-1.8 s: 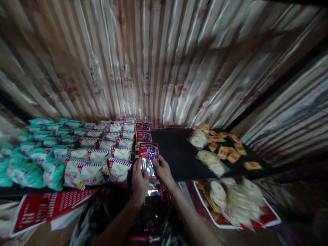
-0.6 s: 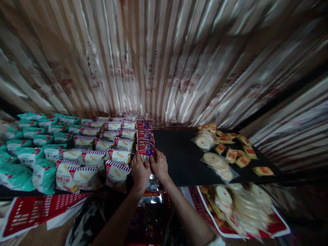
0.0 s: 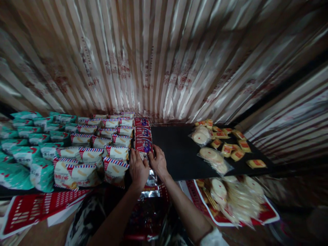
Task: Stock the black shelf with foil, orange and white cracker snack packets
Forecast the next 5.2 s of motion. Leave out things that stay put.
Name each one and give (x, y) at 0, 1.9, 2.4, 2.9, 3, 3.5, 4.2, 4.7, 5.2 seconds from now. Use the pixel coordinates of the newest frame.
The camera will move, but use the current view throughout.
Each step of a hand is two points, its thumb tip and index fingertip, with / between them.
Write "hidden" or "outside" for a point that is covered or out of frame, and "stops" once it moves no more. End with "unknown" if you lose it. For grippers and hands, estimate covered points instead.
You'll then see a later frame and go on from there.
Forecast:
red and silver foil packet: hidden (135, 212) (133, 228) (152, 214) (154, 215) (154, 161) (155, 151) (151, 152) (145, 145)
left hand: (144, 158)/(138, 149) (133, 201)/(134, 203) (128, 242)/(127, 234) (146, 234)/(145, 236) (149, 228)/(149, 228) (139, 188)/(141, 178) (148, 176)/(149, 169) (150, 181)/(150, 171) (149, 180)/(150, 172)
right hand: (151, 152)/(153, 145) (140, 211)/(133, 206) (142, 236)/(142, 245) (161, 241)/(157, 221) (163, 228)/(159, 212) (159, 166)/(159, 161) (161, 153)/(161, 150) (156, 153)/(156, 151) (151, 151)/(153, 144)

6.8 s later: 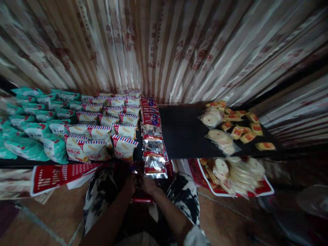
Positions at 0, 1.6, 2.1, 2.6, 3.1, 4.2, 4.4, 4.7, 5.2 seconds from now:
red and silver foil packet: (137, 179) (138, 192) (159, 186) (168, 157) (166, 123) (150, 105) (150, 105) (150, 105) (149, 102)
right hand: (140, 181)/(137, 177) (146, 204)/(138, 188) (162, 202)/(154, 200) (179, 159)/(172, 163) (173, 128)/(172, 123) (158, 109)/(156, 109) (157, 110)/(155, 109) (157, 108)/(154, 107) (145, 104)/(145, 100)

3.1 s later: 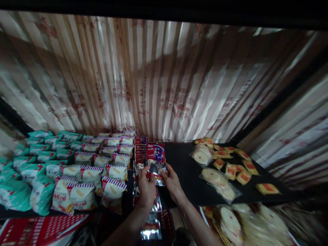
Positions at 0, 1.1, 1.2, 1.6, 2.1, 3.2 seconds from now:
red and silver foil packet: (156, 162) (142, 144) (142, 144) (142, 143) (141, 141) (142, 145)
left hand: (151, 175)/(150, 166) (144, 157)/(146, 151) (144, 157)/(147, 150) (143, 157)/(145, 151) (145, 157)/(145, 150) (159, 202)/(168, 198)
right hand: (160, 168)/(161, 162) (149, 148)/(147, 147) (148, 148)/(146, 147) (148, 146)/(145, 145) (137, 142)/(138, 138) (161, 172)/(159, 165)

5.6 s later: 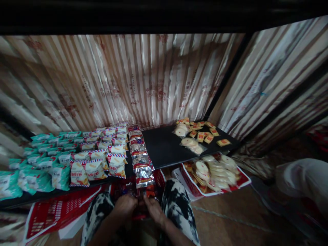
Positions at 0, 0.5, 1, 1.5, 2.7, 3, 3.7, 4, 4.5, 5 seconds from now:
red and silver foil packet: (140, 206) (136, 208) (149, 180) (148, 162) (135, 132) (134, 132) (133, 128) stops
left hand: (135, 206)/(136, 212) (134, 195)/(136, 202) (136, 183)/(133, 172) (145, 172)/(141, 165) (139, 150)/(141, 143) stops
right hand: (144, 194)/(138, 208) (136, 210)/(133, 207) (156, 177)/(154, 180) (154, 165)/(152, 165) (143, 138)/(143, 135) (142, 138)/(141, 136) (130, 136)/(130, 132) (130, 136)/(129, 134) (130, 137)/(129, 135) (133, 134)/(131, 132)

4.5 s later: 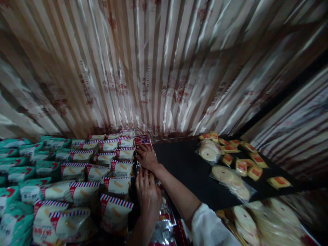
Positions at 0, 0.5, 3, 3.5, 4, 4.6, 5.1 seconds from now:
red and silver foil packet: hidden hidden outside outside outside (174, 238) (156, 180)
left hand: (152, 184)/(152, 172) (152, 184)/(153, 172) outside outside outside outside/(168, 230) (155, 205)/(147, 187)

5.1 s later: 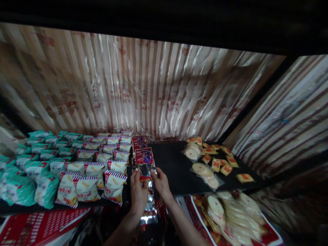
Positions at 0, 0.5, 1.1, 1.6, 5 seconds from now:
right hand: (152, 169)/(150, 171) (150, 168)/(150, 162) (149, 171)/(149, 165) (140, 158)/(140, 153) unknown

